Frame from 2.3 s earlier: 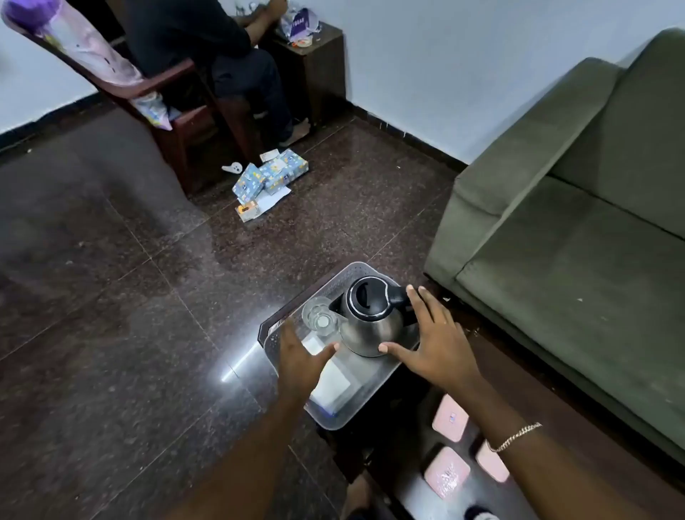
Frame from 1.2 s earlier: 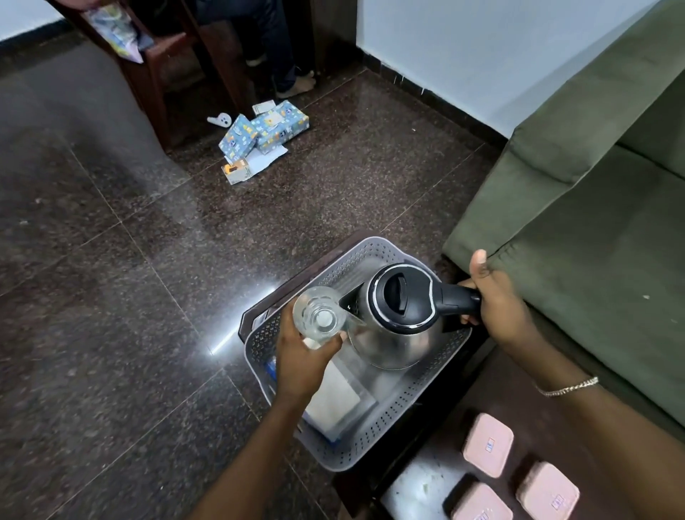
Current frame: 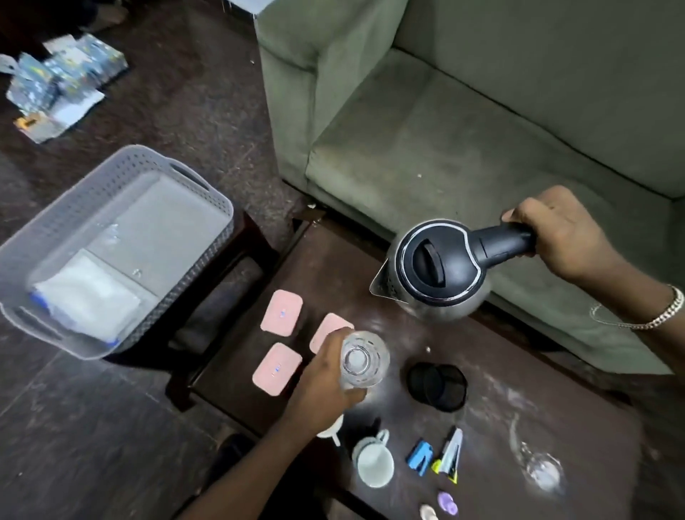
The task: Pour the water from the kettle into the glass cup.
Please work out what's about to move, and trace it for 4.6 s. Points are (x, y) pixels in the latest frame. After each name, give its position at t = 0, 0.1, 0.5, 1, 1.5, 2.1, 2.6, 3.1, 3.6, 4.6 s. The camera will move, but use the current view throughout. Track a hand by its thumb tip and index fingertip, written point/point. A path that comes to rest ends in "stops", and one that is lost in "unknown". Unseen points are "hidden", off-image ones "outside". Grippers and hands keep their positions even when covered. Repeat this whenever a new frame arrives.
steel kettle with black handle: (439, 270) (450, 288) (461, 328) (447, 343) (446, 348) (446, 352) (446, 353) (448, 354) (445, 356) (453, 346)
clear drinking glass: (363, 359) (375, 369) (379, 382) (380, 375) stops
left hand: (363, 394)/(358, 337) (375, 401)/(372, 348) (377, 407)/(375, 362) (376, 400)/(374, 359) (381, 406)/(370, 359) stops
right hand: (508, 212)/(539, 239) (508, 233)/(544, 252) (485, 283)/(518, 295) (462, 314)/(494, 323) (449, 327)/(477, 332) (449, 329)/(485, 340) (450, 333)/(488, 343) (448, 337)/(484, 345) (446, 338)/(487, 349) (477, 314)/(510, 322)

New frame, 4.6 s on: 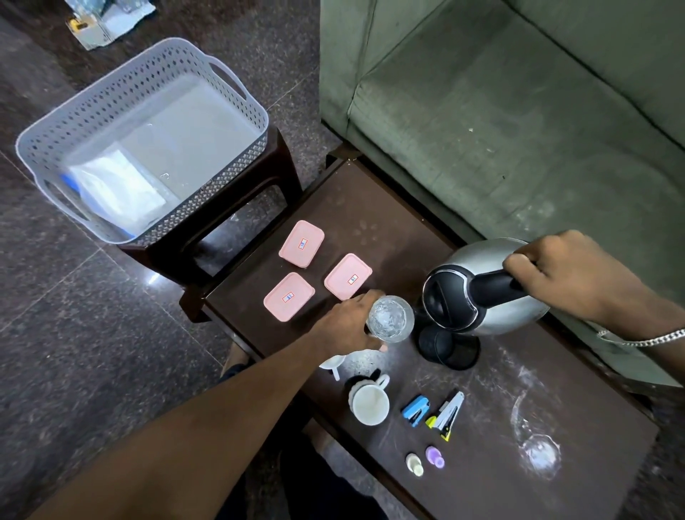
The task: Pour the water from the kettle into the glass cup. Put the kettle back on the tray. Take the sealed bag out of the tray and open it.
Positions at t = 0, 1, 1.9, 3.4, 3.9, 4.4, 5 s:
steel kettle with black handle: (479, 289) (416, 216) (146, 34) (169, 97) stops
clear zip bag with blue seal: (120, 191) (120, 191) (120, 191) (144, 203) (139, 195) (157, 197) (272, 211)
white tissue: (120, 191) (120, 191) (120, 191) (144, 203) (155, 200) (168, 196) (270, 208)
left hand: (384, 349)/(382, 299) (367, 273)/(346, 192) (143, 119)/(92, 31) (120, 188)/(82, 154) (100, 118)/(101, 157) (109, 145)/(114, 156) (228, 163)/(226, 165)
right hand: (514, 259)/(551, 273) (516, 161)/(486, 191) outside/(220, 19) (92, 176)/(107, 175) (99, 184)/(107, 175) (110, 160)/(108, 163) (248, 187)/(265, 188)

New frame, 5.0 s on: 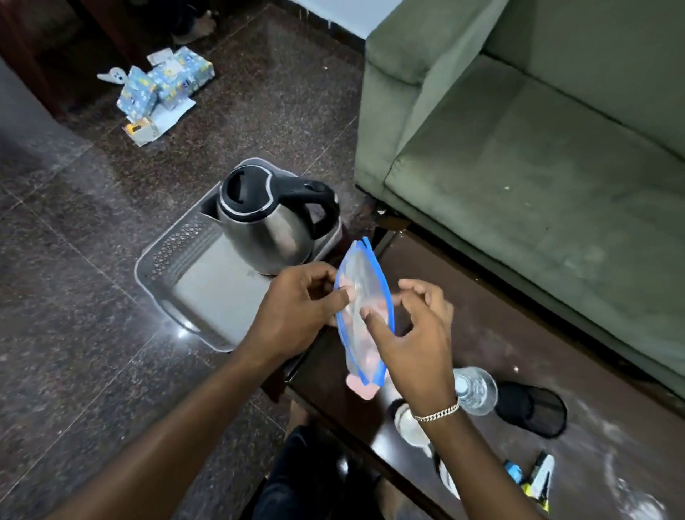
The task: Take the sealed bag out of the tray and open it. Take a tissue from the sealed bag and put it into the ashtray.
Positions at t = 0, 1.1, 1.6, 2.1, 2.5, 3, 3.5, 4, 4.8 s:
clear zip bag with blue seal: (364, 309) (529, 345) (507, 323) (482, 329) (485, 324) (461, 350) (449, 350) (449, 357) (479, 355)
white tissue: (362, 306) (519, 328) (492, 304) (466, 336) (472, 333) (525, 364) (629, 404) (556, 423) (533, 414)
left hand: (348, 291)/(348, 294) (570, 426)/(602, 391) (525, 375)/(538, 340) (477, 360)/(495, 335) (490, 354)/(509, 339) (467, 346)/(479, 325) (461, 346)/(469, 323) (468, 351)/(475, 327) (492, 354)/(500, 349)
right hand: (367, 310)/(381, 309) (569, 381)/(585, 405) (513, 347)/(529, 364) (505, 359)/(489, 343) (514, 361)/(502, 354) (585, 378)/(580, 357) (682, 421)/outside (601, 437)/(593, 428) (639, 422)/(648, 387)

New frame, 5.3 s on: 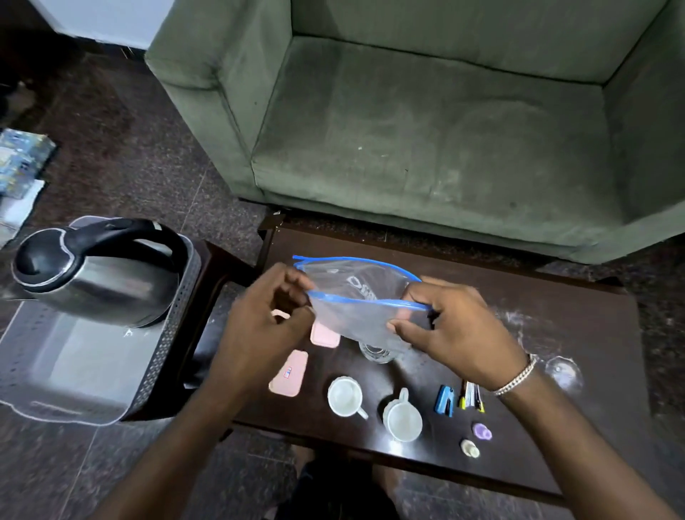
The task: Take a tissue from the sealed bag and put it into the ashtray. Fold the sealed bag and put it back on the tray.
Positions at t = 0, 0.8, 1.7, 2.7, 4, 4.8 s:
clear zip bag with blue seal: (362, 302) (395, 300) (367, 315) (105, 371) (110, 360) (99, 365)
left hand: (310, 311)/(312, 287) (367, 306)/(373, 297) (328, 305)/(323, 286) (37, 356)/(50, 349) (89, 389)/(96, 352) (58, 387)/(66, 356)
right hand: (393, 324)/(413, 324) (449, 306)/(478, 252) (412, 307)/(410, 284) (122, 372)/(114, 361) (96, 391)/(99, 387) (97, 389)/(110, 388)

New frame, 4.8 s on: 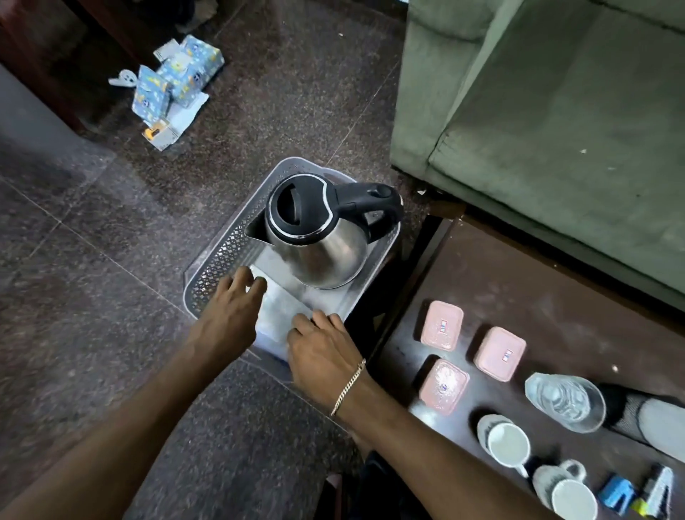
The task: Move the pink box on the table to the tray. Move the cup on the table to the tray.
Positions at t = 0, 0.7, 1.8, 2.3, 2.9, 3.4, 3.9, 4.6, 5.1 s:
clear zip bag with blue seal: (276, 313) (257, 298) stops
small pink lidded box: (441, 325) (445, 328) (347, 314) (265, 317) stops
small pink lidded box: (500, 354) (501, 355) (399, 325) (290, 332) (296, 334) (296, 339) stops
small pink lidded box: (443, 386) (443, 386) (443, 386) (443, 386) (443, 386) (443, 386) (445, 383) (440, 383) (306, 323)
small white mug: (505, 442) (505, 442) (505, 442) (505, 442) (505, 442) (505, 442) (505, 441) (491, 430) (388, 348)
left hand: (244, 324)/(256, 297) (434, 355)/(445, 313) (316, 342)/(359, 281) (246, 347)/(280, 288) (245, 348)/(288, 282) (383, 396)/(413, 321) (441, 434)/(475, 373) (431, 407)/(460, 363) (294, 375)/(320, 295)
right hand: (293, 349)/(299, 350) (504, 379)/(512, 342) (387, 368)/(420, 292) (288, 350)/(307, 302) (280, 368)/(312, 301) (422, 381)/(455, 328) (503, 468)/(522, 416) (500, 475)/(508, 427) (395, 391)/(396, 326)

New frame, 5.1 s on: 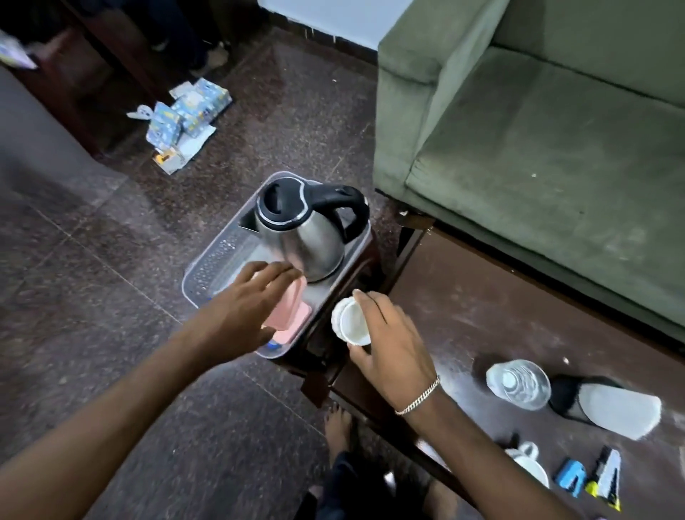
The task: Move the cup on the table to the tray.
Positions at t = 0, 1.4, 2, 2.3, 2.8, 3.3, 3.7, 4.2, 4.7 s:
small pink lidded box: (285, 303) (235, 282) (237, 285) (236, 285) (221, 278) stops
small white mug: (351, 321) (293, 296) (302, 288) (303, 287) (298, 292) stops
small white mug: (529, 467) (529, 467) (529, 467) (529, 467) (529, 467) (529, 467) (532, 478) (524, 475) (490, 433)
white and yellow stapler: (607, 477) (607, 477) (607, 477) (607, 477) (607, 477) (607, 477) (606, 466) (596, 459) (562, 446)
left hand: (270, 341)/(294, 273) (215, 304)/(246, 262) (215, 309)/(246, 266) (217, 311)/(244, 269) (265, 314)/(271, 285) (470, 435)/(476, 384) (524, 508)/(527, 441) (526, 500)/(516, 448) (488, 460)/(490, 412)
right hand: (354, 351)/(356, 297) (300, 331)/(282, 287) (305, 323)/(279, 292) (302, 328)/(279, 295) (334, 320)/(318, 288) (526, 450)/(514, 415) (606, 492)/(620, 480) (605, 476)/(622, 481) (567, 455)/(581, 463)

